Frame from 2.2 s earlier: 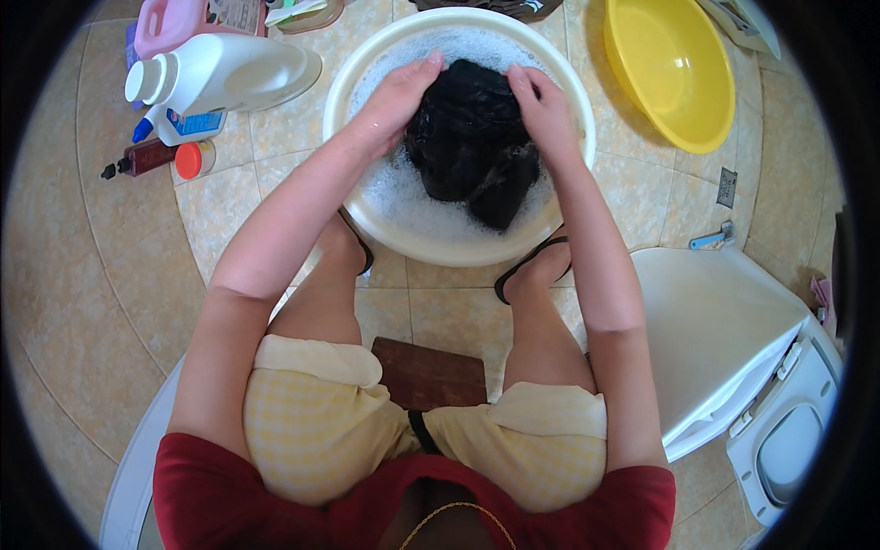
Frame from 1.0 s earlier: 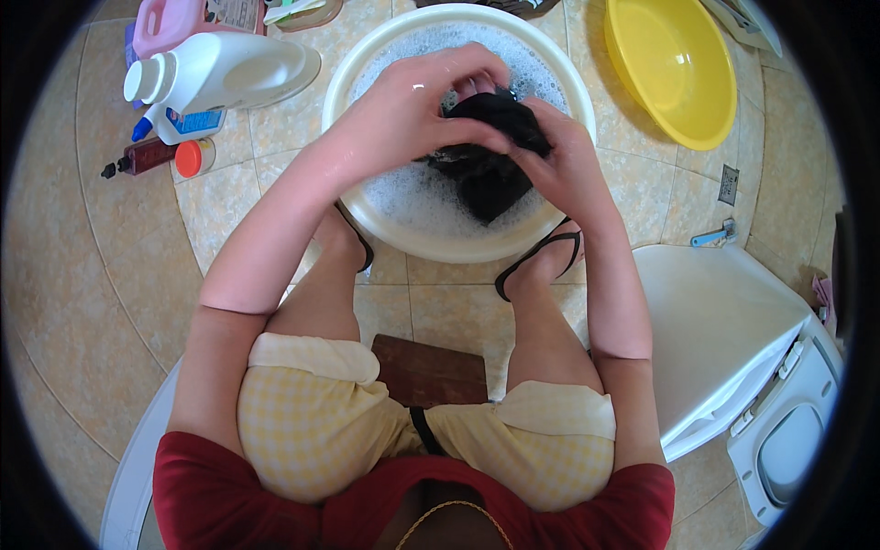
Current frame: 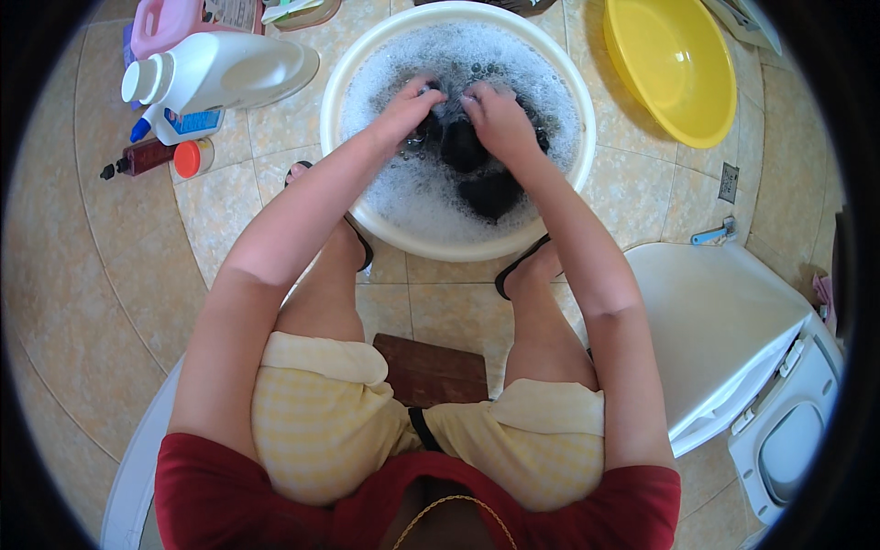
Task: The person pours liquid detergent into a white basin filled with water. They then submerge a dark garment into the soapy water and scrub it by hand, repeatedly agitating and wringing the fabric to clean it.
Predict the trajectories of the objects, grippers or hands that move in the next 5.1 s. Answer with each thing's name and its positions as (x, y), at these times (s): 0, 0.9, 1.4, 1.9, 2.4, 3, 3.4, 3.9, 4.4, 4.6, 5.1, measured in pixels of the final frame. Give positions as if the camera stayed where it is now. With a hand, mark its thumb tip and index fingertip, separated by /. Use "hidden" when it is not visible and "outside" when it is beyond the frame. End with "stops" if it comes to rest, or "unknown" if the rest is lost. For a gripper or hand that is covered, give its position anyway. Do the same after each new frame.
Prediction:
black garment: (467, 148) (453, 131) (478, 137) (463, 162) (458, 159) (455, 169) (456, 156) (471, 155) (458, 161) (466, 156) (469, 140)
left hand: (438, 99)/(440, 87) (418, 77)/(422, 73) (443, 85)/(463, 87) (442, 81)/(459, 93) (438, 90)/(449, 94) (438, 80)/(458, 90) (434, 91)/(443, 97) (433, 76)/(458, 85) (440, 115)/(438, 91) (462, 131)/(471, 92) (444, 85)/(444, 77)
right hand: (460, 102)/(467, 94) (466, 100)/(476, 87) (396, 114)/(410, 115) (457, 67)/(462, 77) (440, 104)/(449, 99) (431, 77)/(442, 82) (460, 110)/(471, 105) (390, 111)/(400, 111) (502, 146)/(500, 139) (489, 116)/(494, 98) (491, 91)/(508, 83)

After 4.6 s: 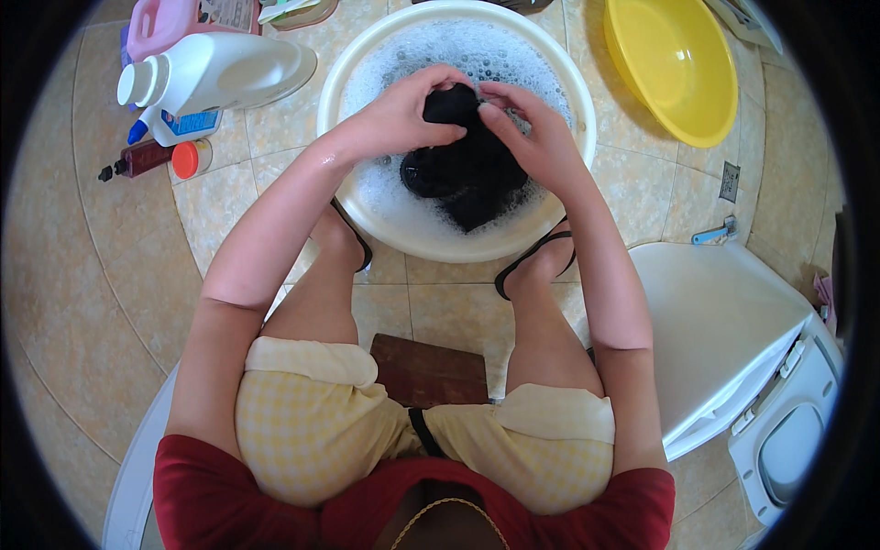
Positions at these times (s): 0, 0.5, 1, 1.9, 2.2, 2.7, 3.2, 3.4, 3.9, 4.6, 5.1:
black garment: (463, 155) (467, 139) (458, 170) (457, 155) (461, 148) (463, 161) (449, 206) (446, 221) (437, 243) (448, 245) (462, 278)
white plastic basin: (457, 131) (457, 131) (457, 131) (457, 131) (457, 131) (455, 141) (440, 191) (437, 206) (432, 225) (428, 261) (428, 261)
left hand: (459, 130)/(468, 90) (441, 84)/(442, 75) (439, 87)/(453, 92) (426, 148)/(428, 129) (421, 173)/(420, 154) (403, 201)/(412, 182) (394, 241)/(404, 218) (393, 253)/(403, 228) (386, 270)/(396, 245) (409, 215)/(400, 198) (436, 203)/(451, 208)
right hand: (486, 115)/(491, 97) (490, 89)/(506, 81) (430, 118)/(443, 113) (469, 157)/(485, 144) (464, 188)/(478, 174) (458, 206)/(471, 195) (445, 247)/(456, 237) (442, 264)/(453, 253) (430, 284)/(442, 272) (448, 200)/(466, 185) (429, 242)/(438, 242)

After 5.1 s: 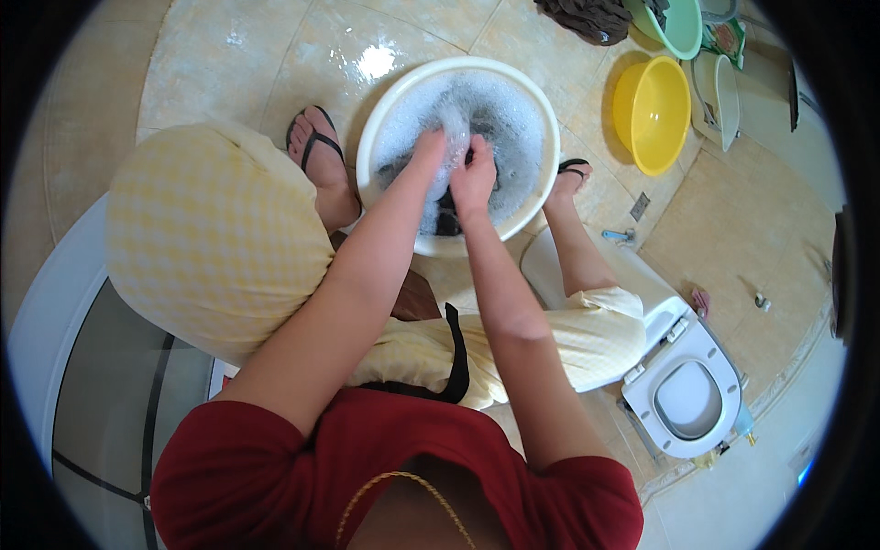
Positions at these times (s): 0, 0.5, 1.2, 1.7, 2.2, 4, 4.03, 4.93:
black garment: (451, 192) (450, 194) (446, 193) (467, 179) (449, 194) (466, 166) (464, 166) (469, 179)
left hand: (449, 120)/(446, 132) (481, 125)/(492, 146) (462, 114)/(464, 122) (470, 115)/(474, 130) (453, 121)/(455, 133) (456, 109)/(453, 118) (455, 108)/(450, 116) (470, 108)/(478, 122)
right hand: (457, 145)/(459, 149) (487, 125)/(473, 141) (461, 141)/(460, 150) (504, 115)/(491, 128) (459, 129)/(463, 132) (501, 115)/(498, 122) (503, 117)/(505, 121) (456, 107)/(449, 120)

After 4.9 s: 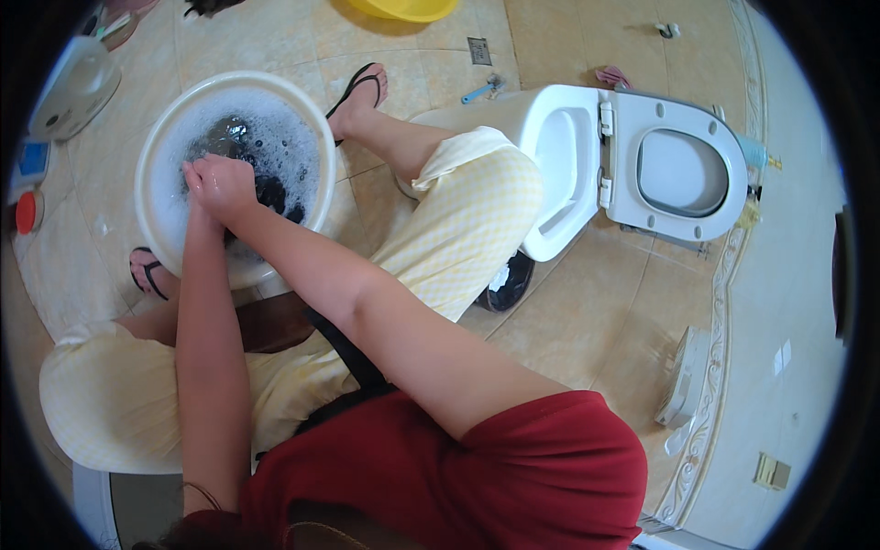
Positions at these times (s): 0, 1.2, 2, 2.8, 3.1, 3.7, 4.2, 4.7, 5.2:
black garment: (259, 195) (251, 211) (255, 214) (253, 192) (251, 212) (253, 187) (252, 216) (254, 186) (253, 215)
left hand: (208, 151)/(225, 152) (213, 153)/(229, 141) (214, 163)/(229, 164) (208, 164)/(207, 170) (210, 164)/(220, 159) (203, 151)/(226, 139) (209, 160)/(226, 151) (214, 146)/(238, 130) (202, 166)/(218, 155)
right hand: (189, 170)/(200, 179) (213, 152)/(225, 163) (214, 170)/(224, 168) (231, 155)/(239, 133) (211, 170)/(222, 156) (237, 117)/(246, 124) (208, 180)/(218, 173) (236, 117)/(248, 127) (206, 174)/(216, 162)

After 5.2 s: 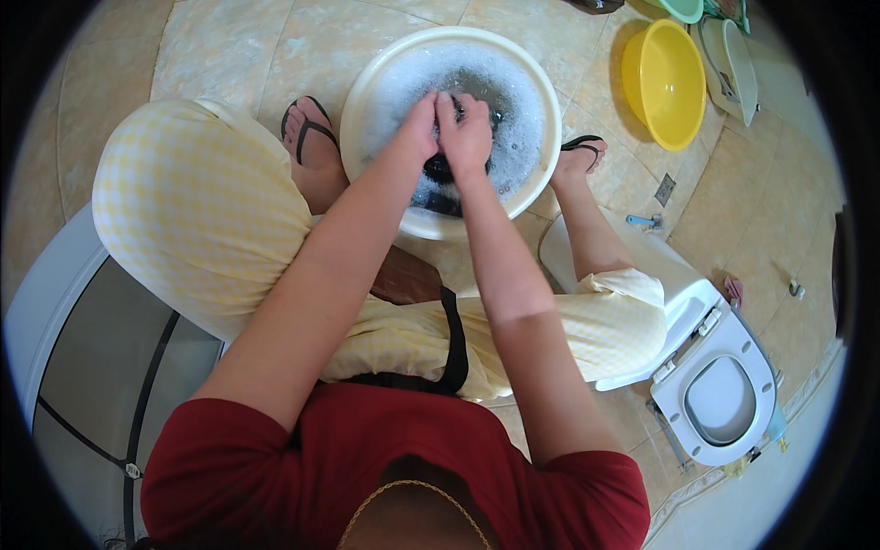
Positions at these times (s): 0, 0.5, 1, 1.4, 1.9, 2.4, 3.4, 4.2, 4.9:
black garment: (441, 165) (460, 148) (433, 164) (448, 166) (454, 155) (438, 159) (442, 150) (431, 154) (458, 147)
left hand: (435, 89)/(452, 93) (457, 87)/(488, 94) (434, 83)/(451, 92) (457, 88)/(483, 96) (440, 95)/(453, 101) (448, 79)/(478, 87) (434, 74)/(467, 79) (424, 74)/(454, 82) (459, 97)/(471, 114)
right hand: (442, 101)/(455, 100) (494, 84)/(481, 97) (447, 101)/(457, 104) (443, 93)/(442, 104) (470, 114)/(481, 111) (434, 105)/(440, 108) (427, 106)/(433, 115) (434, 97)/(443, 95) (505, 116)/(514, 123)

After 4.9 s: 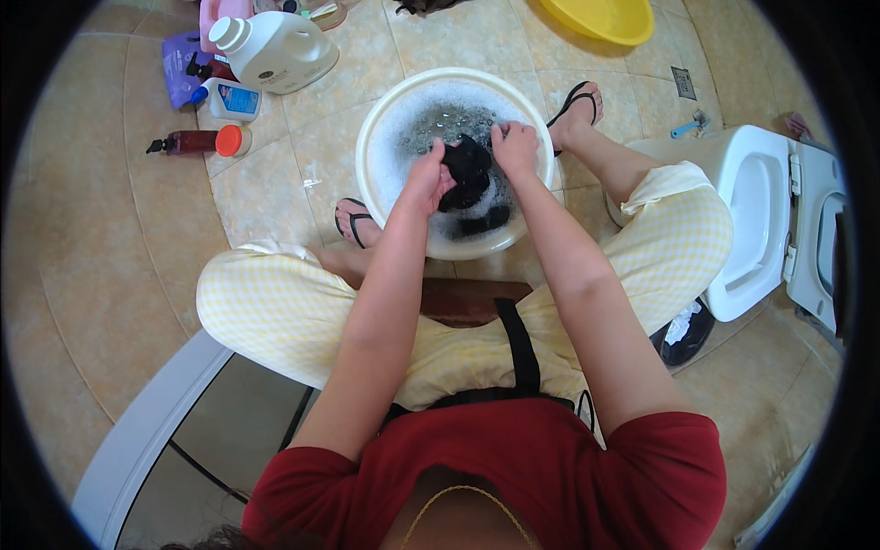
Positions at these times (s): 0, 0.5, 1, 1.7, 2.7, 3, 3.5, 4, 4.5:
black garment: (466, 176) (471, 193) (451, 191) (455, 188) (460, 184) (459, 191) (470, 181) (464, 181) (462, 192)
left hand: (437, 140)/(460, 145) (470, 161)/(467, 180) (422, 130)/(439, 141) (434, 146)/(409, 138) (431, 146)/(413, 138) (432, 156)/(419, 142) (414, 147)/(440, 148) (430, 138)/(425, 140) (430, 146)/(427, 149)
right hand: (490, 127)/(506, 127) (455, 132)/(461, 134) (394, 110)/(397, 113) (448, 149)/(454, 127) (460, 141)/(472, 134) (462, 165)/(464, 134) (411, 181)/(418, 179) (471, 126)/(479, 131) (448, 158)/(456, 143)

